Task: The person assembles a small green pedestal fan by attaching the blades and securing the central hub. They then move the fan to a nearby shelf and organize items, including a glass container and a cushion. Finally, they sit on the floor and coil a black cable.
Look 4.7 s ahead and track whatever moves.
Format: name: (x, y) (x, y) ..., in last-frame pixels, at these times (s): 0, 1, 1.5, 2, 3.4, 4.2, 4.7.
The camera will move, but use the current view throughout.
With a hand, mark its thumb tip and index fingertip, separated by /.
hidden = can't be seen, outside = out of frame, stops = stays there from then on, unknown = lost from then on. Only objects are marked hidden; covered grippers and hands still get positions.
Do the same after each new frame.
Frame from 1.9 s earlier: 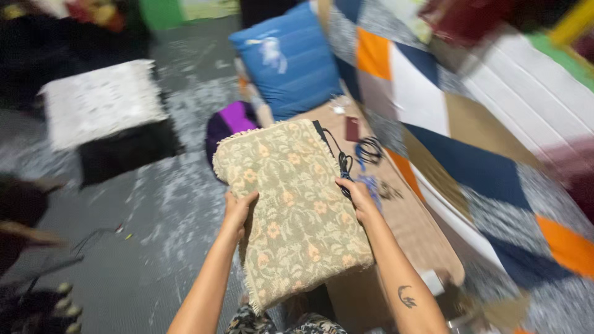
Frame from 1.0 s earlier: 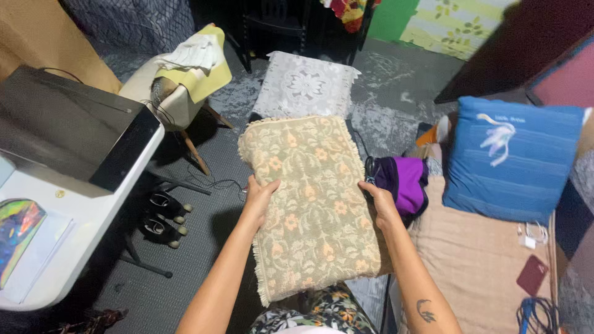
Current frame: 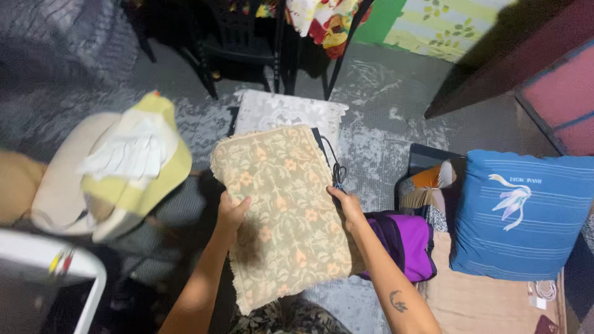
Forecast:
flat black device covered with floral cloth: (281, 215) (300, 149) (299, 147) (299, 150) (295, 143) stops
black power cable: (338, 174) (342, 139) stops
left hand: (249, 198)/(241, 187) (283, 133)/(276, 125) (284, 130)/(280, 124) (285, 132)/(278, 124) (345, 140)/(344, 146) (342, 142)/(339, 146) (347, 139)/(341, 143)
right hand: (329, 189)/(329, 190) (333, 142)/(334, 152) (329, 145)/(329, 153) (328, 148)/(328, 154) (345, 137)/(348, 134) (344, 139)/(343, 138) (344, 143)/(345, 142)

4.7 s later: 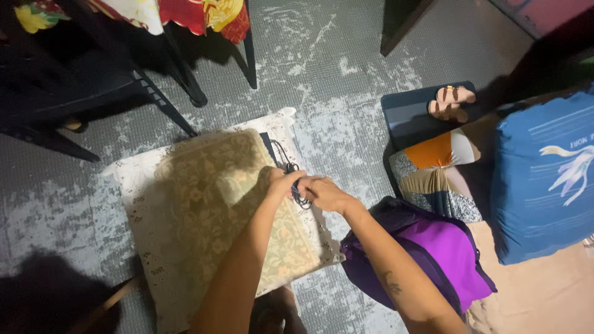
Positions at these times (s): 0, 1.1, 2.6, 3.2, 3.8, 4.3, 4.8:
black power cable: (297, 187) (295, 184) (303, 184) (300, 200) (299, 200) (301, 200) (300, 188)
small blue cable tie: (296, 189) (295, 183) hidden (300, 191) (300, 195) (304, 201) (329, 203)
left hand: (303, 172)/(297, 179) (292, 187)/(293, 181) (295, 183)/(301, 167) (295, 191)/(303, 185) (295, 188)/(302, 181) (291, 188)/(303, 180) (289, 185)/(297, 173)
right hand: (303, 194)/(304, 192) (302, 185)/(303, 183) (305, 170)/(307, 169) (304, 193)/(305, 192) (304, 200)/(309, 198) (302, 208)/(311, 208) (322, 204)/(329, 205)

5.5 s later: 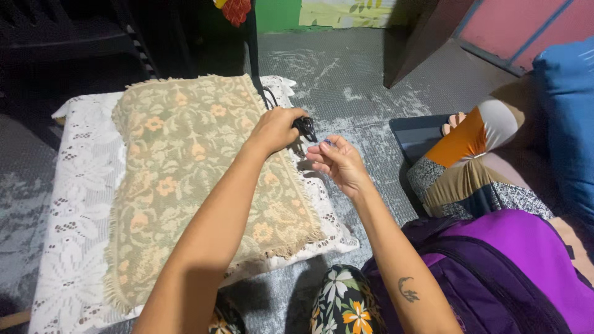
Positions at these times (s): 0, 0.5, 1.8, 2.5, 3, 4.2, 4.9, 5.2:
black power cable: (304, 128) (301, 132) (282, 144) (282, 144) (282, 144) (368, 118) (517, 151) (320, 128)
small blue cable tie: (327, 143) hidden hidden (319, 178) hidden hidden hidden (229, 198)
left hand: (293, 129)/(306, 115) (293, 136)/(305, 123) (230, 154)/(213, 118) (223, 155)/(208, 120) (226, 155)/(206, 120) (293, 150)/(286, 120) (290, 154)/(284, 113) (382, 181)/(397, 117)
right hand: (324, 143)/(325, 140) (316, 137)/(315, 150) (301, 156)/(299, 157) (308, 187)/(309, 177) (224, 188)/(222, 179) (404, 137)/(399, 138) outside outside

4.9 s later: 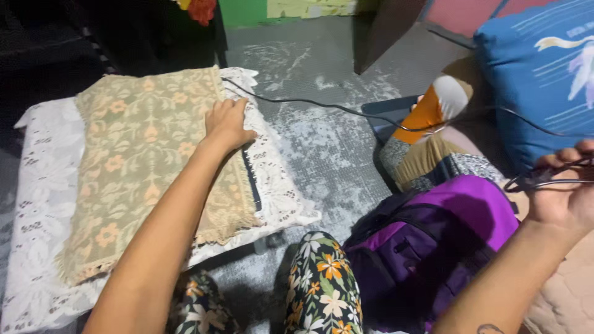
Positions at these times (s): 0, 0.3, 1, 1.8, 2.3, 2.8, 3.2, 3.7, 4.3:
black power cable: (464, 119) (274, 106) (323, 130) (325, 127) (311, 142) (302, 135) (302, 129) (305, 121) (298, 126)
left hand: (256, 137)/(247, 98) (339, 153)/(342, 89) (313, 127)/(308, 126) (306, 137)/(300, 139) (307, 168)/(313, 150) (280, 113)/(290, 120) (275, 111)/(285, 113) (279, 106)/(290, 108) (284, 121)/(289, 123)
right hand: outside/(590, 164) (570, 128)/(526, 132) (351, 147)/(346, 144) (387, 130)/(388, 124) (349, 138)/(361, 116) (381, 147)/(377, 129) (371, 173)/(371, 168) (398, 152)/(403, 152) (411, 138)/(398, 138)

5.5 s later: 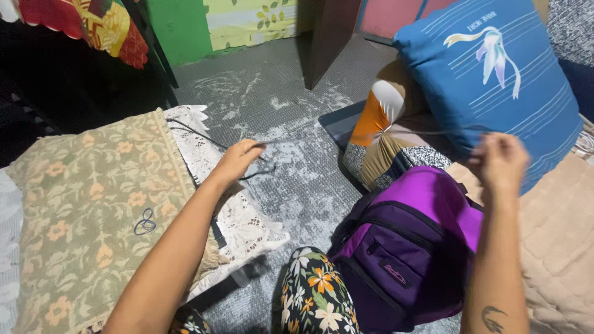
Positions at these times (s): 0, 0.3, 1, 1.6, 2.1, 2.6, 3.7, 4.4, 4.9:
black power cable: (274, 148) (291, 142) (299, 165) (302, 155) (284, 171) (277, 157) (264, 147) (254, 118) (229, 112)
left hand: (264, 151)/(265, 149) (279, 156)/(273, 157) (298, 172)/(297, 159) (280, 151)/(280, 152) (281, 161)/(291, 134) (256, 158)/(262, 155) (233, 134)/(230, 134) (211, 125)/(213, 128) (207, 117)/(217, 126)
right hand: (489, 136)/(485, 139) (349, 165)/(347, 161) (301, 178)/(302, 171) (363, 149)/(359, 156) (284, 179)/(282, 161) (295, 164)/(296, 172) (298, 167)/(292, 165) (298, 138)/(297, 133) (267, 144)/(249, 133)

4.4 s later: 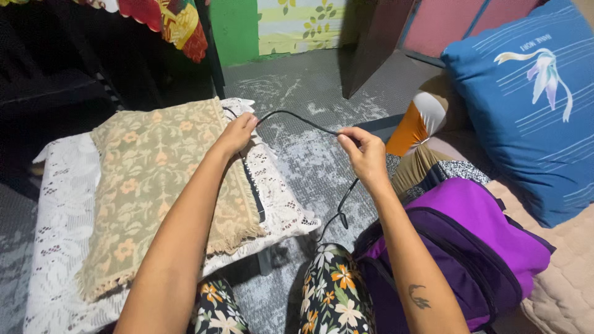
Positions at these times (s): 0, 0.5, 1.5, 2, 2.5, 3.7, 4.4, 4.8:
black power cable: (297, 117) (274, 110) (248, 117) (259, 117) (262, 126) (248, 115) (244, 115) (238, 122)
left hand: (255, 120)/(256, 124) (252, 113)/(259, 122) (244, 104)/(256, 114) (262, 115)/(256, 115) (260, 116)/(254, 119) (240, 103)/(256, 111) (246, 107)/(252, 118) (235, 105)/(244, 114)
right hand: (339, 138)/(339, 133) (308, 141)/(292, 130) (262, 135)/(250, 131) (267, 132)/(268, 127) (278, 138)/(283, 141) (254, 97)/(251, 97) (245, 96)/(242, 95) (259, 151)/(256, 145)

